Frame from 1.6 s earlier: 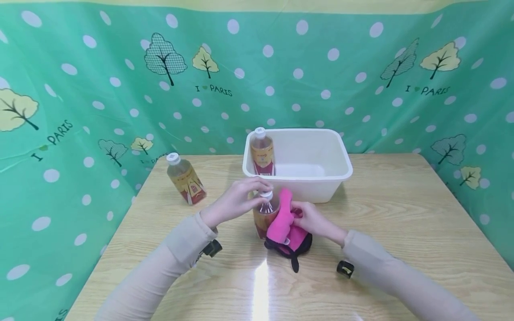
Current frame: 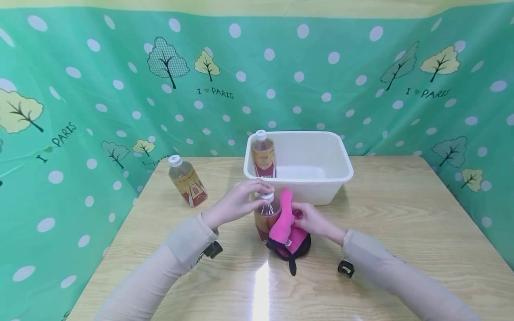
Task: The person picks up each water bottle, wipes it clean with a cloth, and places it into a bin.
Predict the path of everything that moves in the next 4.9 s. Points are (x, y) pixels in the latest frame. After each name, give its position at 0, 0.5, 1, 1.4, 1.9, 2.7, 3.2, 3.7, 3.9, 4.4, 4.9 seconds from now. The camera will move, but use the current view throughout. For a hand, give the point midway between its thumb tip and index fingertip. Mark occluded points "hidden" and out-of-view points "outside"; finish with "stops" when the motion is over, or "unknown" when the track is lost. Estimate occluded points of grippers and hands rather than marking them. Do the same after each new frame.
pink cleaning cloth with black trim: (288, 232) (290, 236) (301, 232) (308, 233) (310, 233) (309, 231) (300, 228) (292, 222) (291, 220) (290, 220) (289, 227)
right hand: (285, 220) (289, 225) (302, 224) (309, 224) (311, 224) (311, 222) (302, 219) (293, 213) (292, 212) (289, 212) (288, 217)

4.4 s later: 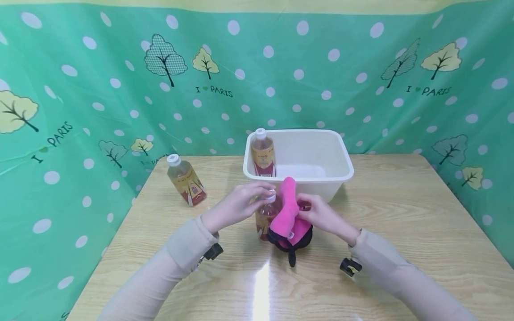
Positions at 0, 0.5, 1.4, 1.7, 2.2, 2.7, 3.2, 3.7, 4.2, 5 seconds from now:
pink cleaning cloth with black trim: (290, 220) (289, 227) (289, 232) (289, 226) (290, 222) (289, 228) (290, 237) (289, 227) (291, 224) (290, 230)
right hand: (289, 211) (288, 216) (287, 220) (291, 215) (288, 211) (287, 216) (284, 223) (289, 218) stops

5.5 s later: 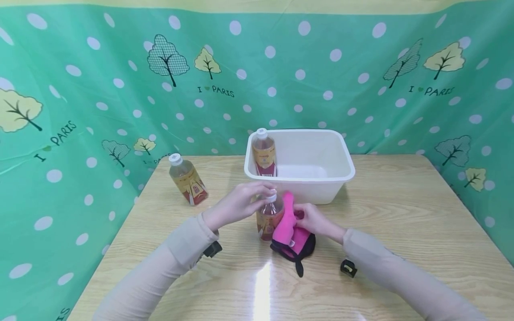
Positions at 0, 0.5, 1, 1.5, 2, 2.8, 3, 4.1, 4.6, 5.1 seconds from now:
pink cleaning cloth with black trim: (292, 234) (292, 232) (297, 229) (302, 228) (304, 227) (299, 226) (295, 223) (290, 231) (290, 235) (289, 225)
right hand: (287, 222) (292, 222) (298, 219) (303, 219) (304, 219) (300, 217) (297, 214) (289, 222) (287, 225) (290, 217)

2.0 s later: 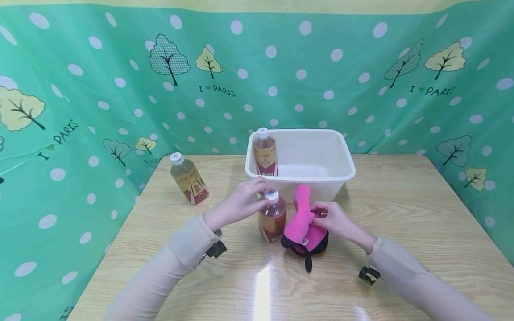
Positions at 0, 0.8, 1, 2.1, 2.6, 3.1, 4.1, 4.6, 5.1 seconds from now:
pink cleaning cloth with black trim: (304, 226) (299, 225) (296, 222) (290, 230) (290, 235) (290, 224) (290, 229) (291, 234) (291, 224)
right hand: (305, 218) (301, 216) (297, 213) (289, 221) (287, 224) (291, 216) (289, 220) (288, 223) (291, 215)

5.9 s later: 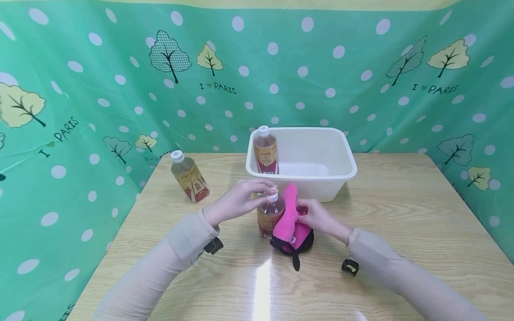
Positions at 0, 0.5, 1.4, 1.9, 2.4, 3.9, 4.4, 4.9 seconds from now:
tea bottle with white cap: (271, 216) (271, 215) (273, 217) (269, 210) (266, 168) (294, 138) (293, 144) (290, 151)
pink cleaning cloth with black trim: (291, 227) (292, 234) (311, 232) (321, 235) (322, 238) (324, 239) stops
left hand: (271, 199) (271, 199) (275, 199) (270, 186) (267, 139) (299, 113) (298, 119) (294, 128)
right hand: (290, 218) (288, 223) (312, 224) (323, 227) (324, 230) (327, 232) stops

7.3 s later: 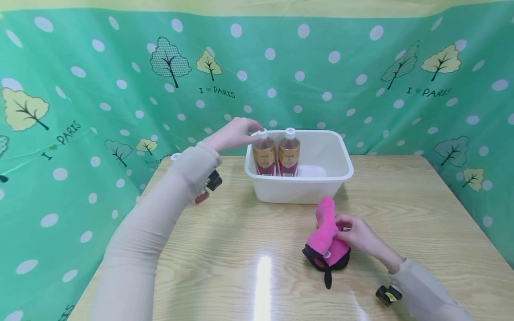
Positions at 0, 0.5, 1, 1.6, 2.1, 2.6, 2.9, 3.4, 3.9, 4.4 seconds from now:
tea bottle with white cap: (189, 181) (189, 181) (189, 181) (189, 181) (189, 179) (190, 179) (191, 180) (197, 183) (211, 189) (234, 196)
left hand: (262, 134) (229, 138) (196, 144) (176, 151) (173, 153) (174, 156) (175, 156) (184, 159) (201, 166) (229, 175)

